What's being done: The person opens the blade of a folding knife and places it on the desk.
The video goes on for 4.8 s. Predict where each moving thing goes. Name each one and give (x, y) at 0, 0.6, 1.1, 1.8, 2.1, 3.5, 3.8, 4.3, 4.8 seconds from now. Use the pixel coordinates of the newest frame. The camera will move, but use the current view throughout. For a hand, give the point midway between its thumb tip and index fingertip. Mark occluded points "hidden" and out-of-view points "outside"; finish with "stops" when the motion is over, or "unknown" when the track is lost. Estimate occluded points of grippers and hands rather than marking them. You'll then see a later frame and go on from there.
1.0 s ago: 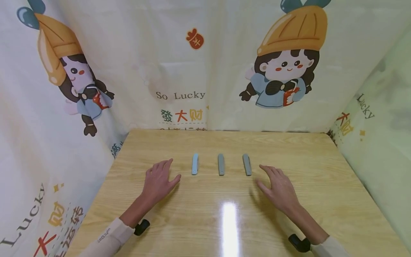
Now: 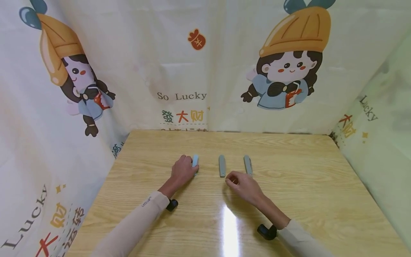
light blue folding knife: (195, 163) (196, 166) (206, 168) (213, 176) (212, 175) (214, 186) (216, 191) stops
left hand: (193, 168) (196, 167) (205, 168) (213, 176) (211, 176) (209, 180) (210, 189) (209, 190) (206, 190)
right hand: (226, 182) (222, 179) (215, 172) (215, 174) (216, 174) (218, 180) (218, 183) (222, 181) (228, 181)

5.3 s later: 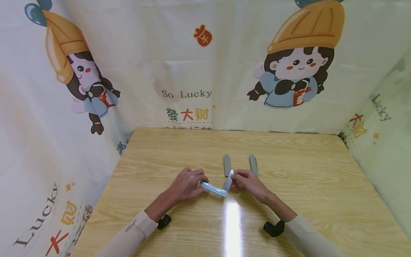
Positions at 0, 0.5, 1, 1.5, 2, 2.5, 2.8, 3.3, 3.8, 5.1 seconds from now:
light blue folding knife: (215, 189) (219, 190) (221, 189) (219, 187) (219, 186) (216, 184) (217, 184) (217, 173) (211, 164) (209, 158)
left hand: (207, 191) (214, 193) (215, 192) (212, 190) (211, 191) (210, 191) (210, 190) (208, 179) (210, 170) (213, 156)
right hand: (231, 179) (231, 177) (234, 179) (236, 178) (238, 179) (238, 178) (236, 176) (236, 167) (243, 162) (243, 167)

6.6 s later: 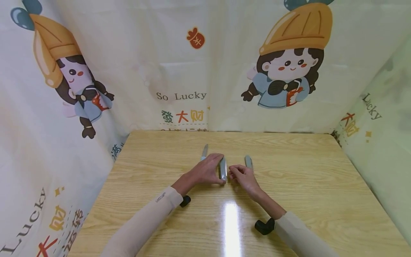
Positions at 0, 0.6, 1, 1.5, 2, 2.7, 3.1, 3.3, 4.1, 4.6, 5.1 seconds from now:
gray-green folding knife: (223, 169) (225, 175) (225, 176) (223, 178) (223, 180) (221, 181) (220, 180) (220, 180) (220, 184) stops
left hand: (225, 170) (227, 177) (227, 178) (222, 169) (222, 175) (221, 176) (220, 176) (220, 177) (221, 181) (219, 180) (217, 179)
right hand: (231, 169) (228, 172) (227, 173) (225, 175) (225, 177) (225, 179) (225, 179) (225, 179) (223, 179) (225, 178) (227, 178)

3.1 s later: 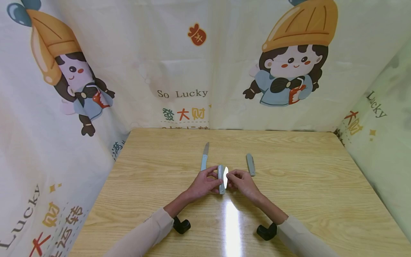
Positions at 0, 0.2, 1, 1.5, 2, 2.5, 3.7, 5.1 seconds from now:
gray-green folding knife: (222, 179) (221, 179) (222, 182) (221, 183) (219, 182) (221, 183) (222, 192) (218, 187)
left hand: (222, 175) (222, 176) (222, 179) (221, 178) (219, 178) (221, 178) (219, 193) (213, 191)
right hand: (227, 178) (227, 178) (225, 177) (226, 177) (229, 177) (229, 176) (229, 180) (235, 179)

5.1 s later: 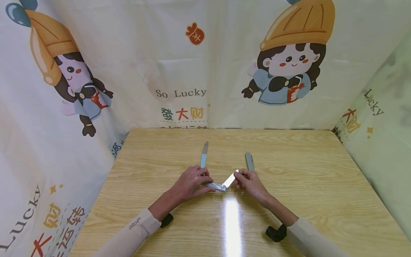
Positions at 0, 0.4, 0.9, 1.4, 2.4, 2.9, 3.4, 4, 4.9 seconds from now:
gray-green folding knife: (217, 186) (217, 186) (215, 185) (218, 188) (221, 169) (225, 168) (226, 168) (222, 163) (222, 163)
left hand: (213, 190) (212, 190) (211, 189) (215, 194) (224, 173) (226, 171) (225, 172) (222, 167) (224, 169)
right hand: (235, 178) (236, 178) (237, 178) (237, 176) (241, 171) (241, 171) (245, 169) (254, 164) (248, 164)

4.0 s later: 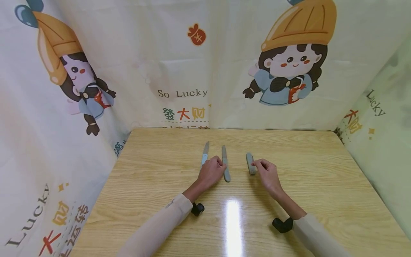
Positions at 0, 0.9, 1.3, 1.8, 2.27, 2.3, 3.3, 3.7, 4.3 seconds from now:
gray folding knife: (250, 163) (250, 165) (250, 164) (246, 168) (240, 167) (240, 168) (234, 175) stops
left hand: (223, 167) (225, 169) (227, 170) (226, 164) (230, 167) (230, 167) (235, 170) stops
right hand: (255, 164) (249, 164) (248, 165) (247, 166) (240, 169) (240, 169) (237, 166) (237, 168) (238, 169)

